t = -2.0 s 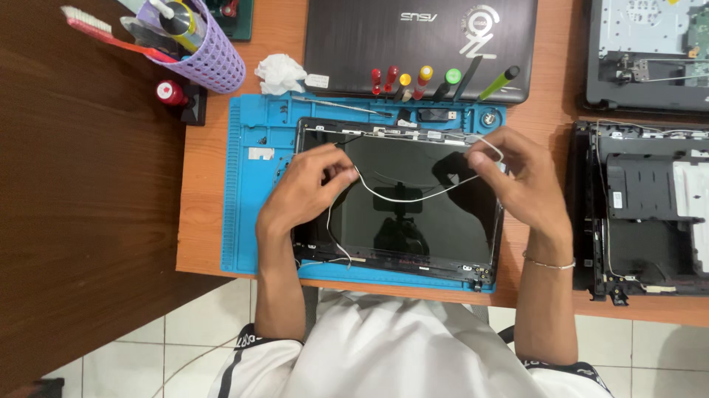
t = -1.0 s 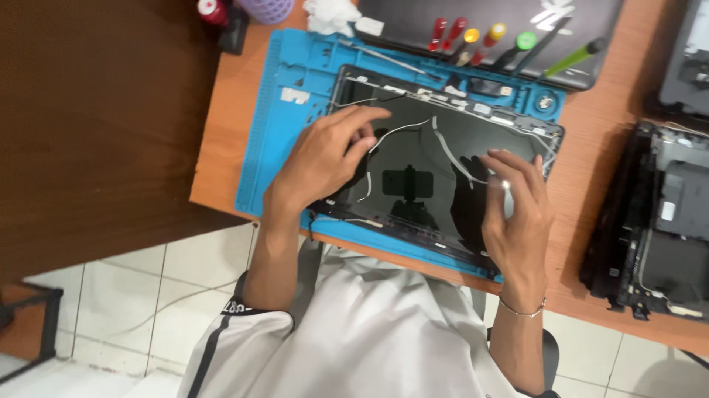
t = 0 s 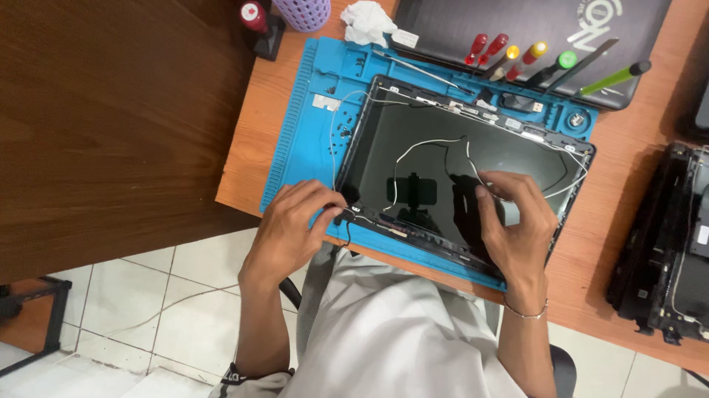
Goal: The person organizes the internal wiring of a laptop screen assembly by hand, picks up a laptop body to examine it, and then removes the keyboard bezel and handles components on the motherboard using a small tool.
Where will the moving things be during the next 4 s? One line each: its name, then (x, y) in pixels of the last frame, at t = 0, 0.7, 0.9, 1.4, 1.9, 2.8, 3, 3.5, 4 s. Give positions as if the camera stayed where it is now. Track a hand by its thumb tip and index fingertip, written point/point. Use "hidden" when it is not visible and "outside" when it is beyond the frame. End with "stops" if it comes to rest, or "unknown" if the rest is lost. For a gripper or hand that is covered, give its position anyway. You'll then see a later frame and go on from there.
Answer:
laptop screen assembly: (460, 177) (460, 177) (460, 177) (460, 177) (460, 177) (460, 177) (460, 177) (460, 177) (455, 190)
long white antenna wire: (483, 184) (467, 214) (461, 215) (450, 214) (453, 212) (454, 233) stops
short white antenna wire: (412, 147) (411, 170) (413, 170) (408, 175) (429, 168) (427, 169) (423, 170) (427, 177) (427, 177)
black display cable: (348, 230) (389, 279) (388, 279) hidden hidden hidden (485, 184) (482, 178) (482, 178)
left hand: (337, 209)/(338, 206) (441, 234)/(454, 238) (445, 242)/(457, 239) (440, 248)/(452, 238) (403, 236)/(418, 213) (428, 210)/(449, 192) (436, 220)/(454, 208) (407, 186)/(414, 166) (353, 170)/(340, 149)
right hand: (482, 186)/(487, 175) (487, 223)/(488, 203) (490, 232)/(468, 204) (469, 232)/(454, 212) (452, 226)/(455, 216) (467, 238)/(470, 228) (491, 234)/(496, 224) (550, 216)/(584, 200) (546, 223)/(571, 209)

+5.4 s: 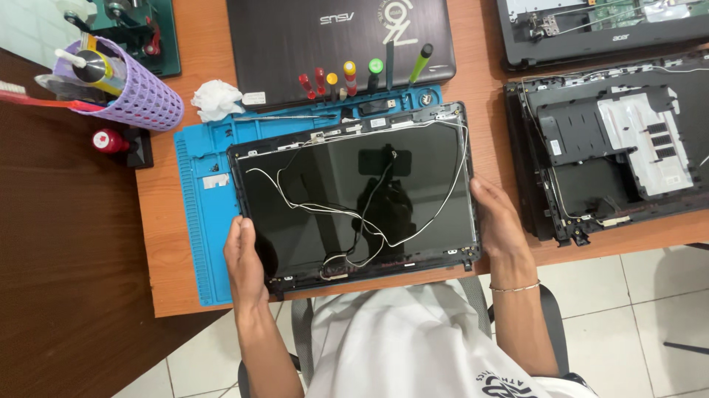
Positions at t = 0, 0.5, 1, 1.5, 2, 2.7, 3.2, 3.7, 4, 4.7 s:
laptop screen assembly: (357, 197) (355, 199) (360, 184) (404, 156) (585, 30) outside outside outside outside outside
long white antenna wire: (391, 244) (389, 241) (399, 238) (456, 232) (636, 102) (620, 23) (618, 19) (622, 20) (617, 23) (600, 32)
short white antenna wire: (338, 211) (337, 209) (341, 200) (382, 174) (561, 41) outside outside outside outside (543, 3)
black display cable: (374, 190) (373, 190) (381, 175) (435, 152) (608, 28) outside outside outside outside outside
left hand: (245, 220)/(259, 228) (249, 216)/(256, 233) (234, 202)/(239, 228) (238, 155)/(239, 195) (444, 7)/outside outside outside outside (487, 1)/outside (470, 1)/(460, 31)
right hand: (475, 182)/(456, 172) (464, 179)/(446, 177) (488, 172)/(468, 164) (562, 159)/(532, 149) outside/(705, 43) outside outside outside outside outside

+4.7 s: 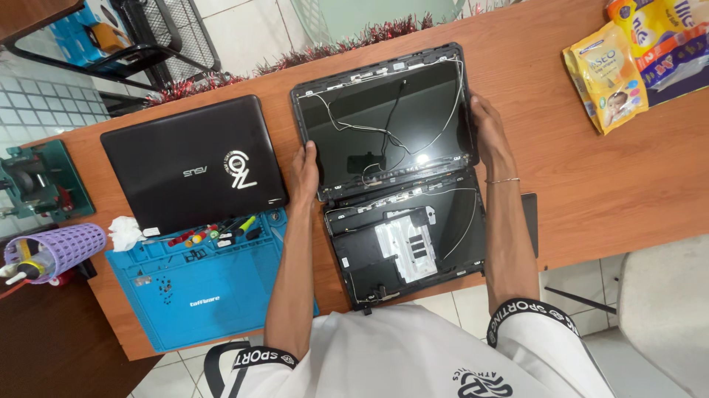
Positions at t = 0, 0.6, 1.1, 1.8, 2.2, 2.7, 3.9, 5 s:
ASUS laptop: (194, 168) (194, 168) (194, 168) (194, 168) (194, 168) (194, 168) (195, 161) (101, 385)
black display cable: (390, 113) (394, 99) stops
left hand: (309, 141)/(316, 145) (309, 175)/(314, 171) (332, 235)/(343, 231) (331, 236)/(341, 236) (332, 238)/(340, 236) (229, 299)/(245, 298) (142, 183)/(127, 178) outside/(7, 389)
right hand: (474, 96)/(462, 87) (495, 130)/(481, 126) (494, 190)/(487, 181) (490, 196)/(484, 183) (489, 202)/(491, 190) (369, 237)/(368, 240) (263, 156)/(264, 137) (213, 341)/(188, 316)

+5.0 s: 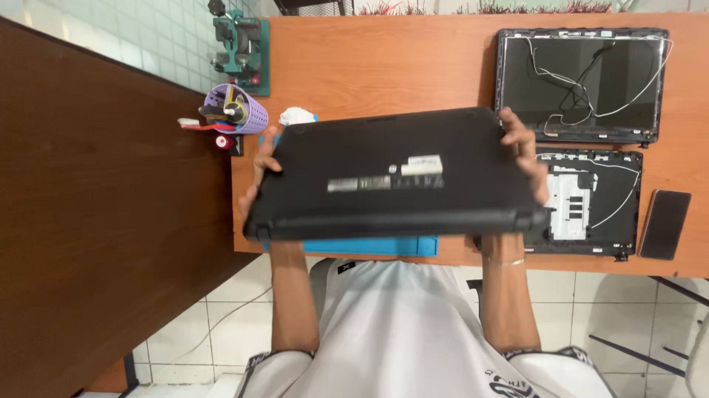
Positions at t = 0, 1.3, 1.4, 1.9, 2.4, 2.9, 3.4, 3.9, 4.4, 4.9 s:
ASUS laptop: (393, 177) (380, 210) (382, 209) (392, 206) (386, 207) (385, 204) (385, 200) (386, 200) (385, 202) (392, 206)
left hand: (250, 186)/(274, 166) (324, 205)/(306, 189) (327, 203)/(306, 188) (338, 198)/(314, 186) (333, 194)/(312, 191) (327, 206)/(313, 198) (329, 205)/(312, 196) (331, 204)/(314, 195) (330, 200)/(308, 190) (324, 214)/(298, 195)
right hand: (534, 159)/(505, 135) (441, 208)/(459, 189) (441, 209)/(461, 188) (446, 206)/(465, 188) (440, 204)/(457, 189) (442, 204)/(460, 197) (436, 192)/(459, 202) (439, 195)/(460, 202) (434, 196)/(465, 182) (484, 208)/(501, 185)

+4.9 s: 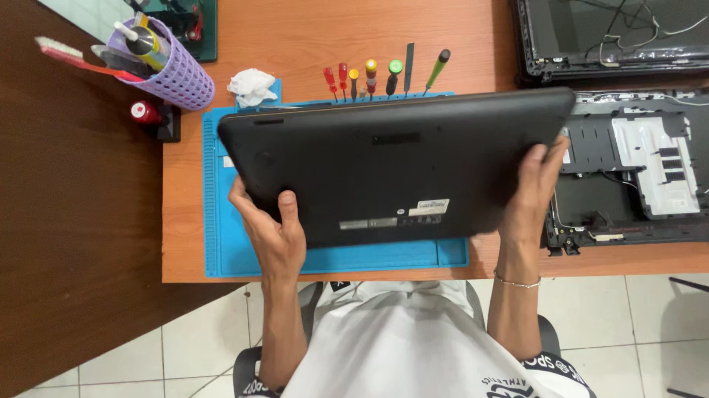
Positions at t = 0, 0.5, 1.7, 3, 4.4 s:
ASUS laptop: (393, 168) (397, 190) (382, 186) stops
left hand: (291, 191)/(252, 172) (216, 236)/(255, 192) (279, 211)/(264, 204) (366, 255)/(348, 199) (383, 258)/(377, 222)
right hand: (538, 148)/(551, 121) (598, 183)/(531, 177) (484, 212)/(487, 137) (456, 194)/(488, 149) (475, 213)/(477, 204)

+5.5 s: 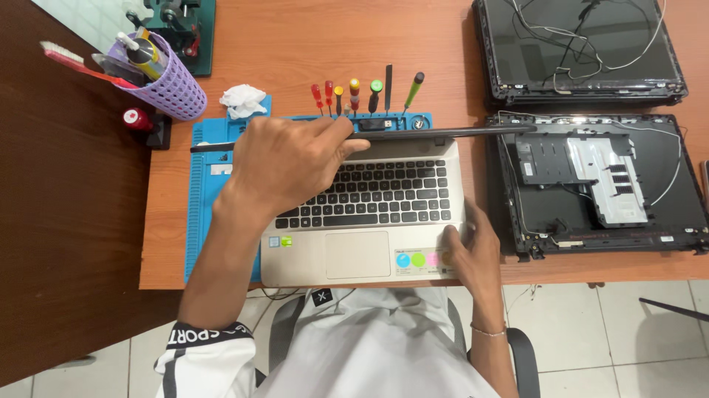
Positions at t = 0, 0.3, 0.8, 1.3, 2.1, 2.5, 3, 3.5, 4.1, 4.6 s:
ASUS laptop: (363, 199) (365, 194) (363, 168) (364, 166) (365, 171) (369, 168) (366, 169) stops
left hand: (362, 141)/(327, 146) (366, 129)/(335, 125) (360, 25)/(340, 18) (350, 19)/outside (309, 183)/(269, 176) (313, 181)/(270, 174) (307, 181)/(268, 173) (303, 181)/(262, 164) (285, 162)/(268, 152) (286, 165)/(265, 147)
right hand: (448, 227)/(464, 198) (432, 204)/(468, 179) (431, 208)/(468, 181) (430, 208)/(467, 180) (436, 161)/(465, 156) (441, 156)/(465, 154) (447, 153)/(464, 152) (456, 151)/(464, 153) (446, 156)/(461, 152) (442, 157)/(459, 155)

